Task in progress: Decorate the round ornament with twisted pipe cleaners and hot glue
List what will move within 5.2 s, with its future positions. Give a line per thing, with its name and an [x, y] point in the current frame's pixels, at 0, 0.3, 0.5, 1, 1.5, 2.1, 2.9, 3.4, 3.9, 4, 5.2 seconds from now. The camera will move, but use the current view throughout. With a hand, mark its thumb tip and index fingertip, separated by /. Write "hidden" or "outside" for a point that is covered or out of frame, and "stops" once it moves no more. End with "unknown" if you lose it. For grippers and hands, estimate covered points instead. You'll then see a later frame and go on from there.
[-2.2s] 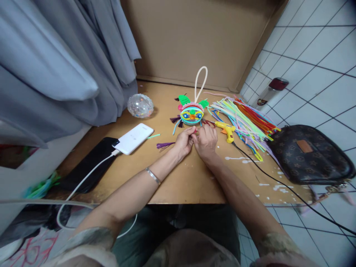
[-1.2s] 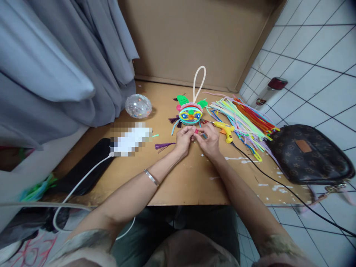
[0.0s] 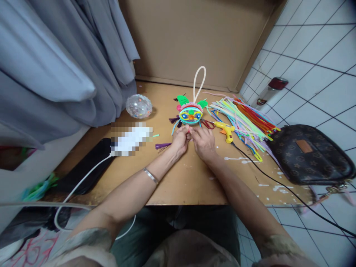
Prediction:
small pink pipe cleaner coil: [187, 129] [184, 127] [183, 127] [193, 131] [198, 135] stops
left hand: [192, 124]/[187, 130] [189, 123]/[183, 127] [187, 122]/[182, 126] [196, 124]/[191, 131] [203, 128]/[198, 135] [203, 128]/[197, 135] [203, 126]/[197, 134] stops
right hand: [193, 135]/[186, 130] [190, 137]/[183, 128] [188, 138]/[183, 135] [202, 127]/[205, 135] [198, 133]/[200, 137] [197, 135]/[200, 137] [197, 131]/[200, 136] [196, 132]/[199, 136] [196, 132]/[199, 136] [195, 132]/[199, 136] [196, 126]/[199, 135]

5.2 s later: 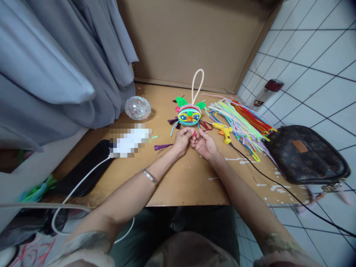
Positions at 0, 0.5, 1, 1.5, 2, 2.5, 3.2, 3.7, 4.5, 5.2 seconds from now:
small pink pipe cleaner coil: [194, 134] [194, 135] [195, 138] [194, 134] [195, 134] [195, 131] [200, 131] [196, 134] [194, 132] [195, 130]
yellow hot glue gun: [224, 131] [224, 131] [224, 131] [224, 131] [224, 131] [224, 131] [224, 131] [224, 131] [224, 129] [221, 121]
right hand: [194, 128]/[198, 136] [192, 131]/[197, 136] [191, 132]/[196, 137] [194, 128]/[196, 137] [191, 131]/[195, 139] [190, 131]/[195, 135] [196, 132]/[198, 132] [195, 132]/[197, 133] [216, 131]/[229, 131] [219, 129]/[224, 124]

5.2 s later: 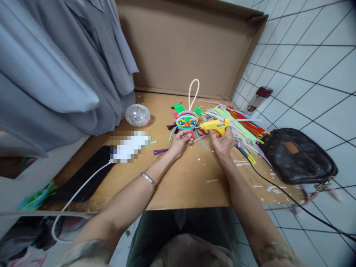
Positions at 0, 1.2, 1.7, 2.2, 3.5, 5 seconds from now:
small pink pipe cleaner coil: [192, 134] [190, 134] [190, 133] [190, 134] [190, 133] [205, 130]
yellow hot glue gun: [216, 125] [212, 127] [212, 127] [212, 127] [219, 126] [225, 135]
right hand: [215, 132]/[220, 129] [214, 135]/[216, 130] [214, 135]/[216, 130] [215, 135]/[217, 129] [218, 133]/[222, 129] [202, 131]/[205, 134]

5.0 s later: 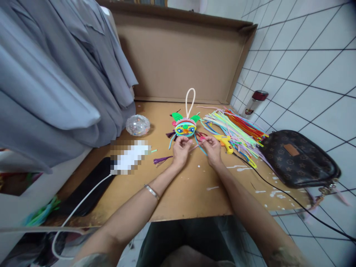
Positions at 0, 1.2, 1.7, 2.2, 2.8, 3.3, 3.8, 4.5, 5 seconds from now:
small pink pipe cleaner coil: [204, 137] [196, 125] stops
left hand: [194, 141]/[187, 141] [181, 124]/[174, 123] unknown
right hand: [200, 139]/[204, 141] [195, 124]/[197, 124] [193, 124]/[193, 124] stops

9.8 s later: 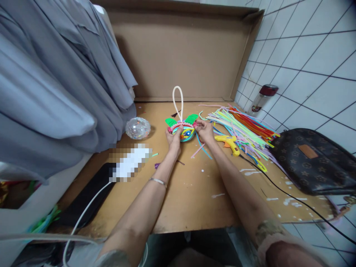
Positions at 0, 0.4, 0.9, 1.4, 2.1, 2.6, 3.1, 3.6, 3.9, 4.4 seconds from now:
right hand: [192, 125]/[193, 123] [191, 125]/[195, 123] [190, 123]/[193, 127] [190, 123]/[193, 126] [191, 125]/[193, 127] [193, 126]/[193, 126] [193, 126]/[194, 126] [193, 126]/[199, 122] [193, 125]/[198, 121] [193, 125]/[201, 119]

